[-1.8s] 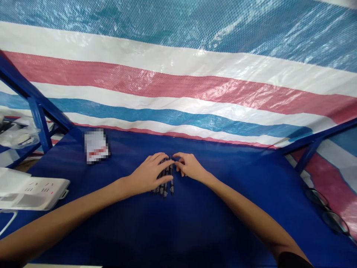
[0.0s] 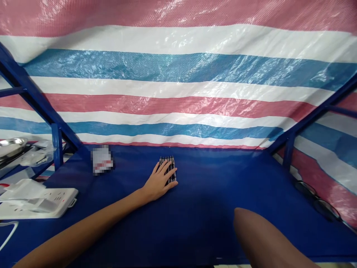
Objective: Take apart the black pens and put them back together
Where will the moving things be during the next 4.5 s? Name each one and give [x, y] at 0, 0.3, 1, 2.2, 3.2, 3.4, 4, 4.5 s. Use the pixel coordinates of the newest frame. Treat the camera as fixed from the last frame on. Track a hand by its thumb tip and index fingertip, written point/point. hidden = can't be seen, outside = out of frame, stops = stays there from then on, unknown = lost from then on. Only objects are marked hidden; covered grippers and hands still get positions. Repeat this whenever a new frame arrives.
black pen: hidden hidden hidden [158, 172] [160, 166] [160, 166] [161, 167] [164, 157]
left hand: [178, 182]/[178, 168] [176, 178]/[176, 167] [170, 171]/[172, 164] [158, 165]/[159, 160] [165, 155]/[168, 153] [171, 156]/[174, 155] [161, 166]/[157, 169] [165, 161]/[166, 161]

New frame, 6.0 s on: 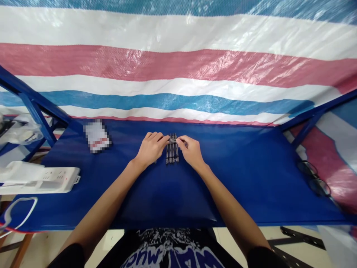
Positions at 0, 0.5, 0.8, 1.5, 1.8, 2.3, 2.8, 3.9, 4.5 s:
left hand: [168, 140]/[169, 138] [167, 145]/[169, 143] [167, 145]/[168, 144] [168, 146]/[170, 143] [166, 146]/[168, 145] [166, 147]/[168, 144] [167, 147]/[168, 145] [167, 149]/[169, 147] [165, 146]/[169, 143]
right hand: [178, 138]/[176, 142] [177, 142]/[176, 148] [176, 143]/[175, 148] [175, 144]/[174, 145] [173, 146]/[172, 146] stops

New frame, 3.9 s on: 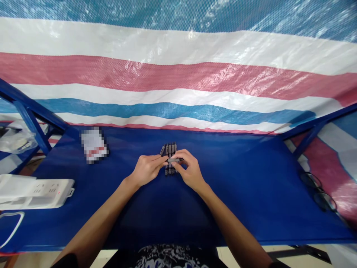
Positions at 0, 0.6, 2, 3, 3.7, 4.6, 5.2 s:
left hand: [167, 162]/[169, 159] [164, 159]/[169, 155] [169, 164]/[170, 161] [166, 162]/[169, 158] [167, 159]/[169, 154] [168, 161]/[169, 153] [166, 155]/[169, 149]

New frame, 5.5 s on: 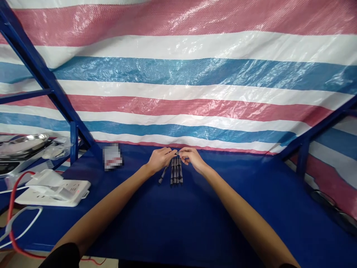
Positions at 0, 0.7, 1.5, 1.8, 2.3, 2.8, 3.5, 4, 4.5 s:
black pen: [173, 153] [171, 155] [171, 152] [172, 156] [173, 155] [173, 159] [170, 156] stops
left hand: [174, 154]/[176, 151] [171, 158]/[174, 153] [173, 153]/[175, 151] [174, 155]/[176, 153] [174, 156]/[175, 155] [174, 161]/[173, 166] [170, 157]/[174, 156] [173, 161]/[171, 167] [170, 159]/[174, 157]
right hand: [178, 153]/[179, 154] [174, 156]/[174, 158] [175, 151]/[176, 154] [176, 153]/[177, 157] [176, 155]/[176, 157] [177, 158]/[176, 159] [176, 152]/[177, 161] [177, 160]/[175, 161] [176, 155]/[178, 163]

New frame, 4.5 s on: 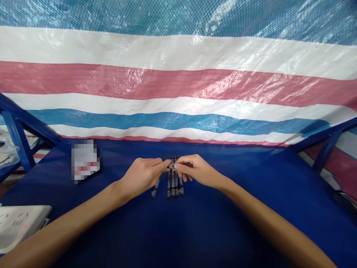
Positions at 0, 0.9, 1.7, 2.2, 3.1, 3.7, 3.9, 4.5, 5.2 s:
black pen: [166, 165] [164, 165] [169, 170] [165, 169] [167, 170] [167, 165] [163, 161] [166, 162] [156, 166]
left hand: [167, 168]/[172, 163] [168, 168]/[170, 168] [168, 169]/[170, 171] [168, 171]/[167, 179] [161, 169]/[172, 165] [167, 170]/[164, 180] [164, 167]/[163, 172] [166, 167]/[169, 168] [162, 167]/[154, 178]
right hand: [175, 164]/[178, 174] [176, 166]/[173, 166] [174, 169]/[173, 169] [177, 172]/[173, 170] [176, 170]/[181, 177] [180, 169]/[170, 169] [176, 168]/[170, 165] [176, 169]/[177, 173] [189, 170]/[176, 169]

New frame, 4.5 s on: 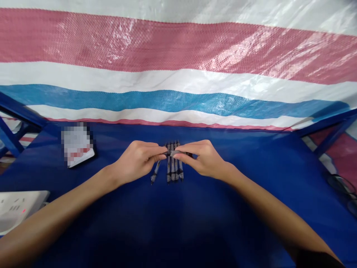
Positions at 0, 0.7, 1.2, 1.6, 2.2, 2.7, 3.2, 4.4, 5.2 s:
black pen: [165, 153] [147, 160] [144, 146] [148, 166] [150, 168] [145, 176] stops
black pen: [157, 166] [157, 166] [157, 166] [157, 166] [157, 166] [158, 166] [157, 165] [162, 153] [162, 161]
grey pen clip: hidden [173, 156] [186, 135] stops
left hand: [165, 154]/[168, 155] [160, 155]/[152, 166] [153, 147]/[148, 154] [157, 156]/[148, 164] [161, 153]/[157, 153] [164, 158]/[157, 158] [162, 159]/[154, 163] [158, 151]/[167, 148] [167, 158]/[161, 171]
right hand: [176, 157]/[176, 160] [190, 158]/[176, 157] [188, 139]/[180, 134] [186, 136]/[182, 136] [186, 140]/[185, 138] [188, 138]/[185, 134] [188, 138]/[186, 138] [175, 153]/[177, 161] [172, 163]/[175, 162]

